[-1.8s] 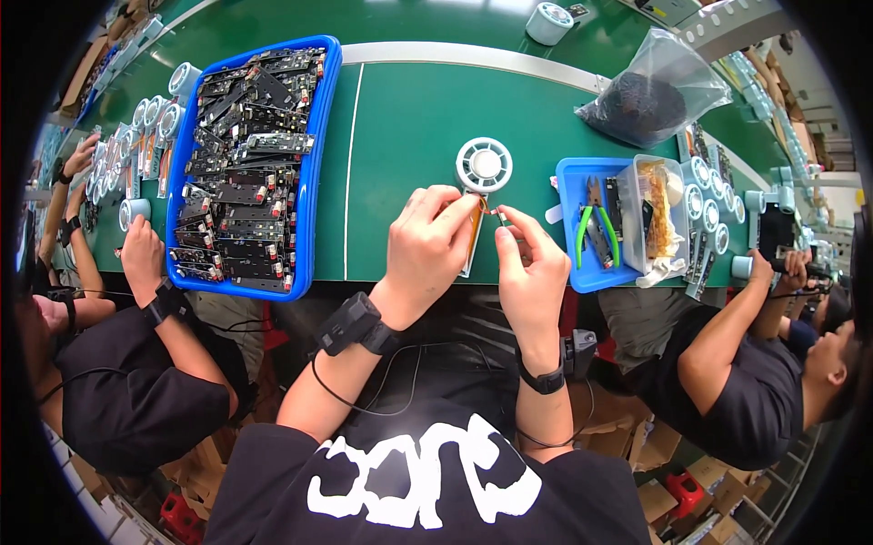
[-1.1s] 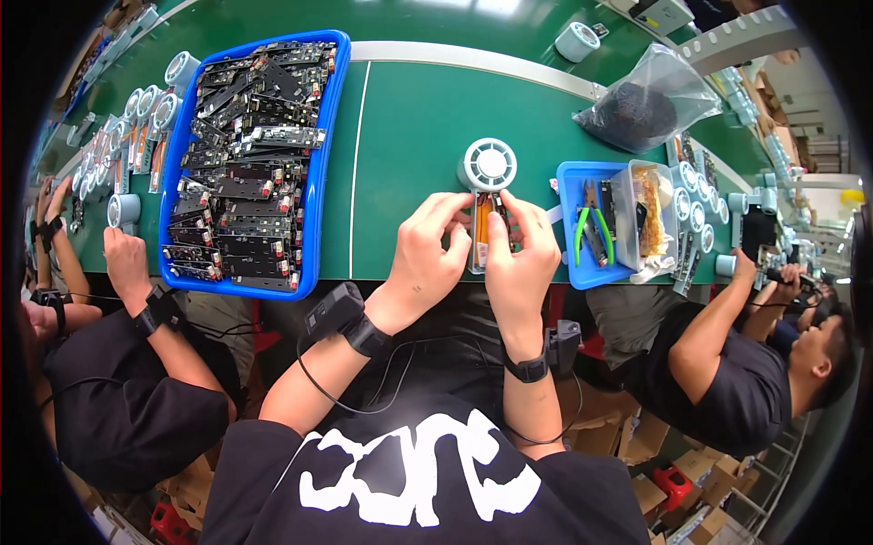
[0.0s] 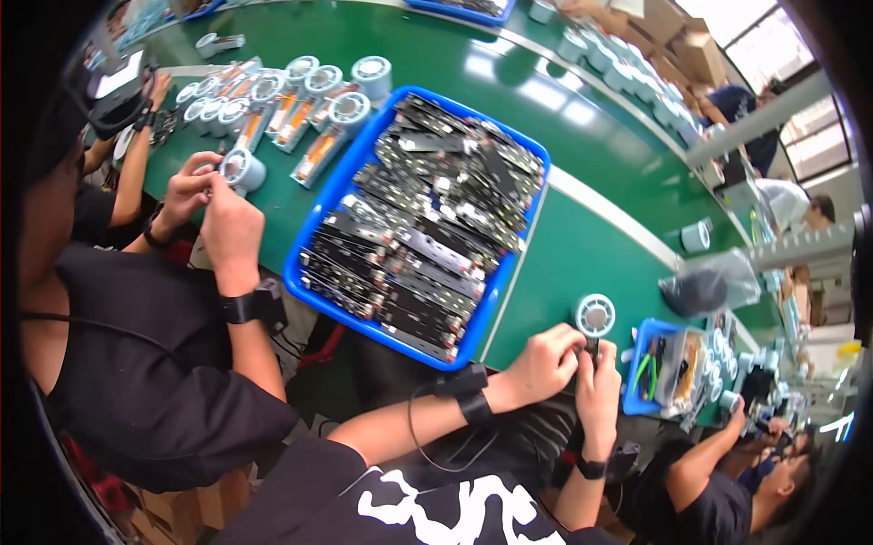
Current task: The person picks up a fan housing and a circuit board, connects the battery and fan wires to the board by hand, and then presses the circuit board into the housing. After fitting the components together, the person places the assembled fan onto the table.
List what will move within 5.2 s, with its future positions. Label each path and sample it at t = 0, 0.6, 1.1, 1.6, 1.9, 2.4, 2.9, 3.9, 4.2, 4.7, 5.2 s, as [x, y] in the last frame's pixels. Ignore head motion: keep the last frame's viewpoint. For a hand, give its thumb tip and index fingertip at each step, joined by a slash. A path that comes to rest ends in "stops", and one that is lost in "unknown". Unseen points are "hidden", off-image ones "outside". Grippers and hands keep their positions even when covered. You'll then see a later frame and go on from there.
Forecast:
light blue handheld fan housing: [592, 334] [638, 157] [629, 139] [640, 153] [646, 162] stops
black circuit board: [592, 354] [642, 172] [632, 151] [643, 169] [649, 180] stops
light blue handheld fan housing: [334, 132] [334, 132] [334, 132] [334, 132] [336, 132] [551, 182] [587, 334] [594, 333] stops
black circuit board: hidden hidden hidden hidden hidden hidden hidden [506, 347] [520, 358] [531, 367] [546, 359]
left hand: [572, 352]/[581, 343] [581, 359]/[586, 356] [577, 350]/[588, 339] [568, 351]/[575, 354] [562, 349]/[563, 356] [530, 411]/[527, 416] [363, 275]/[380, 259] [505, 341]/[518, 325] [529, 336]/[538, 319] [542, 345]/[545, 324] [550, 358]/[556, 336]
right hand: [592, 349]/[594, 343] [623, 166]/[639, 181] [611, 146]/[636, 148] [398, 95]/[399, 72] [353, 132]/[361, 97] [569, 191]/[581, 127] [595, 336]/[606, 291] [566, 360]/[567, 346] [570, 352]/[571, 342] [566, 347]/[572, 343] [560, 346]/[569, 344]

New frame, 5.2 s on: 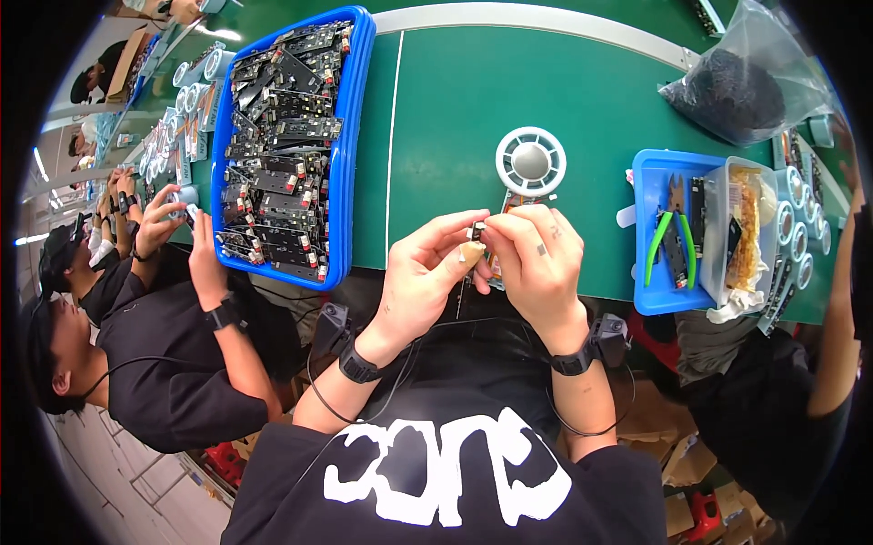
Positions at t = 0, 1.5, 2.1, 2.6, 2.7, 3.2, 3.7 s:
black circuit board: [473, 249] [473, 248] [529, 279] [565, 271] [566, 272] [558, 257] [557, 257]
left hand: [474, 248]/[487, 213] [467, 245]/[494, 213] [485, 284]/[513, 251] [480, 242]/[501, 234] [488, 243]/[506, 232] [518, 241]/[532, 233] [528, 247]/[528, 237]
right hand: [493, 227]/[496, 222] [486, 242]/[500, 226] [507, 297]/[538, 243] [555, 277]/[560, 222] [556, 275]/[561, 223] [550, 270]/[560, 226] [534, 269]/[553, 240]

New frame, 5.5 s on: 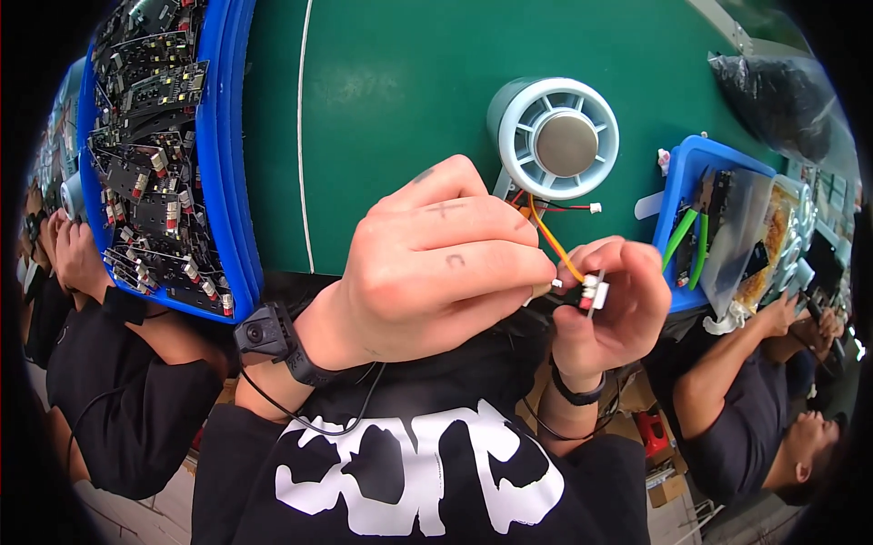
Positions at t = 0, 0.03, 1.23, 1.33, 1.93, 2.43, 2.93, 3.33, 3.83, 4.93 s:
black circuit board: [595, 294] [588, 296] [569, 298] [563, 285] [582, 251] [606, 243] [574, 249] [576, 239] [574, 231] [573, 240]
left hand: [508, 272]/[546, 264] [509, 274]/[548, 266] [532, 290]/[563, 274] [530, 284]/[561, 259] [507, 258]/[512, 237] [522, 231]/[552, 227] [530, 237]/[546, 238] [540, 229]/[550, 230] [541, 224]/[553, 226] [530, 228]/[550, 218]
right hand: [546, 283]/[605, 243] [539, 294]/[598, 255] [526, 321]/[561, 280] [526, 312]/[565, 268] [566, 219]/[591, 189] [560, 256]/[589, 208] [548, 260]/[582, 219] [553, 255]/[584, 230] [554, 253]/[582, 228] [560, 250]/[572, 219]

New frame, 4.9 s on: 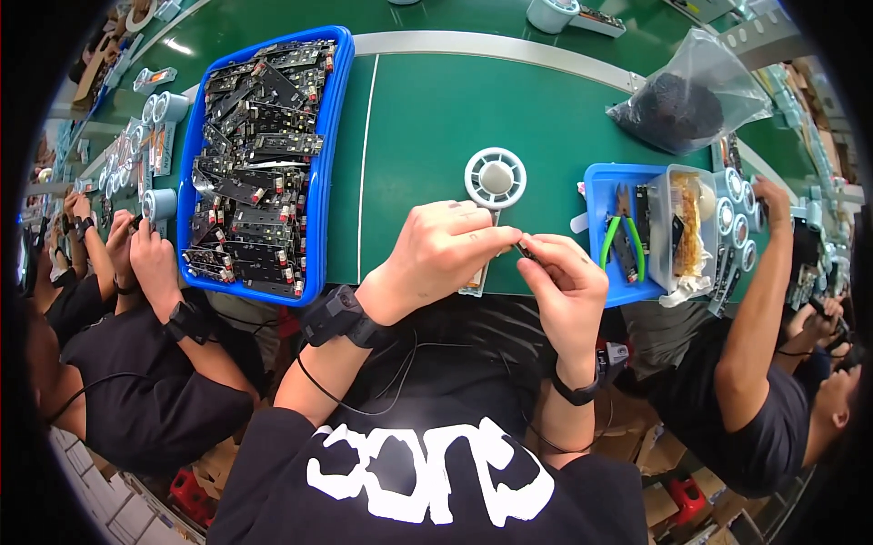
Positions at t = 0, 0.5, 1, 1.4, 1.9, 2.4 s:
light blue handheld fan housing: [488, 203] [488, 203] [487, 207] [485, 206] [489, 208] [467, 216]
black circuit board: [527, 252] [518, 233] [519, 254] [508, 248] [499, 247] [489, 240]
left hand: [496, 246]/[503, 233] [473, 229]/[480, 215] [471, 237]/[486, 215] [455, 250]/[466, 214] [463, 264]/[480, 229] [460, 261]/[473, 238]
right hand: [520, 262]/[522, 237] [516, 244]/[514, 214] [510, 252]/[515, 221] [502, 242]/[510, 215] [491, 238]/[504, 215] [483, 233]/[499, 220]

